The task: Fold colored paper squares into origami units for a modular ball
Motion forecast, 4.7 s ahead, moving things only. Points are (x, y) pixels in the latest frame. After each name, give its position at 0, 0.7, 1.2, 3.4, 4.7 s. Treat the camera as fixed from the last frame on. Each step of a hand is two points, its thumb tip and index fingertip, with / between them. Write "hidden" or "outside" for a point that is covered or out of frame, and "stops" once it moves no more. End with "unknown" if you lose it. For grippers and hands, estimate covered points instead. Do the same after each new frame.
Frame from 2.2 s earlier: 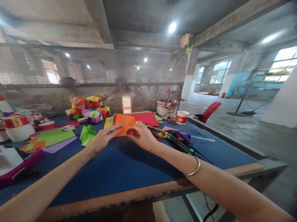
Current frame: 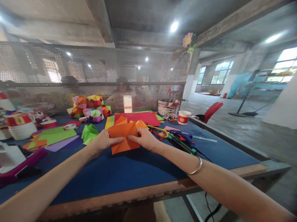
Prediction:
orange paper square: (124, 138) (117, 132) (120, 142) (120, 156) (120, 150)
left hand: (128, 140)/(127, 133) (123, 134)/(122, 132) (124, 148)/(127, 133) (115, 158)/(120, 151) (122, 147)/(122, 152)
right hand: (125, 137)/(128, 137) (124, 146)/(118, 139) (127, 142)/(125, 147) (121, 157)/(128, 160) (122, 144)/(124, 150)

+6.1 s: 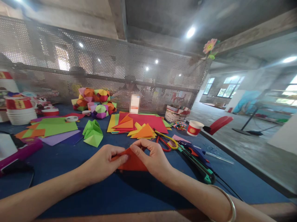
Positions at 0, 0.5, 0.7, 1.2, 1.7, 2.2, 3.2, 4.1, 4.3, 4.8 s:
orange paper square: (132, 161) (129, 164) (128, 166) (130, 168) (132, 162) (134, 165) (126, 161) (126, 168) (124, 170) (130, 150)
left hand: (131, 157)/(128, 167) (130, 161)/(115, 169) (126, 164)/(111, 172) (123, 167)/(126, 172) (119, 174)/(132, 182) (117, 176)/(135, 181) (117, 178)/(133, 183) unknown
right hand: (130, 146)/(129, 152) (128, 153)/(135, 160) (128, 155)/(135, 162) (129, 157)/(132, 163) (130, 161)/(129, 156) (145, 165)/(144, 151) (127, 160)/(122, 151) (128, 152)/(133, 153) (125, 159)/(133, 157) (132, 139)/(136, 142)

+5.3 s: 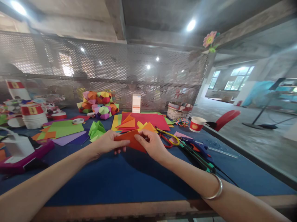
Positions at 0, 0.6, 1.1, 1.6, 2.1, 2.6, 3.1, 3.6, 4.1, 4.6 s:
orange paper square: (133, 140) (135, 134) (135, 152) (127, 127) (127, 127) (127, 128) (132, 141) (133, 149) (131, 157) (135, 157)
left hand: (134, 143)/(125, 149) (129, 131)/(126, 130) (133, 148)/(135, 135) (126, 130)/(120, 131) (126, 132)/(122, 131) (126, 133)/(125, 131) (131, 143)/(131, 139) (135, 158)/(119, 161) (131, 156)/(134, 157) (131, 159)/(136, 161)
right hand: (134, 135)/(134, 138) (140, 133)/(139, 133) (136, 139)/(139, 141) (139, 127)/(138, 132) (139, 130)/(138, 125) (139, 130)/(138, 133) (134, 135)/(135, 138) (135, 141)/(137, 146) (135, 148)/(134, 150) (137, 157)/(144, 157)

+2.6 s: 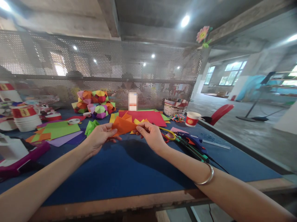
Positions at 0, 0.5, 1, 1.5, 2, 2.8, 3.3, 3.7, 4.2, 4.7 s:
orange paper square: (123, 126) (129, 138) (130, 146) (129, 154) (132, 153) (135, 152) (136, 151) (134, 152) (131, 152) (127, 153)
left hand: (122, 130)/(122, 128) (127, 140)/(128, 137) (131, 154)/(116, 158) (128, 152)/(132, 153) (128, 156)/(134, 157) (129, 159)/(134, 157) (129, 159)/(134, 157) (128, 158)/(137, 159) (117, 162)/(130, 164) (104, 168)/(110, 171)
right hand: (135, 126)/(135, 130) (130, 132)/(131, 135) (132, 138)/(135, 143) (132, 145)/(132, 147) (135, 153)/(141, 153) (148, 153)/(149, 149) (144, 144)/(145, 144) (137, 154)/(141, 152) stops

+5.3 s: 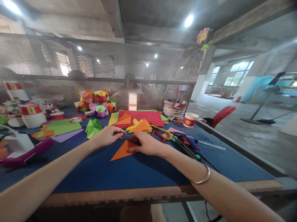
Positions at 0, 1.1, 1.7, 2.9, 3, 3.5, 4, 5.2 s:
orange paper square: (124, 150) (124, 151) (121, 141) (119, 145) (120, 153) (123, 152) (122, 156) (121, 157)
left hand: (126, 134)/(127, 136) (127, 135)/(125, 137) (129, 133)/(129, 134) (120, 141)/(122, 132) (116, 146)/(120, 137) (113, 167)/(126, 157) (114, 154)/(117, 152) (118, 151)/(111, 161)
right hand: (128, 152)/(131, 143) (132, 146)/(131, 144) (132, 138)/(129, 140) (132, 148)/(123, 149) (133, 152)/(124, 155) (132, 157)/(126, 159) (126, 156)/(129, 148) (126, 150)/(129, 157)

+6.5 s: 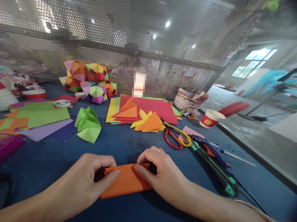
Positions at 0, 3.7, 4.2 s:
orange paper square: (126, 180) (131, 181) (132, 185)
left hand: (119, 170)/(105, 187) (97, 195)/(129, 207) (101, 196)/(129, 209)
right hand: (134, 167)/(139, 171) (164, 197)/(147, 199) (150, 184)/(131, 188)

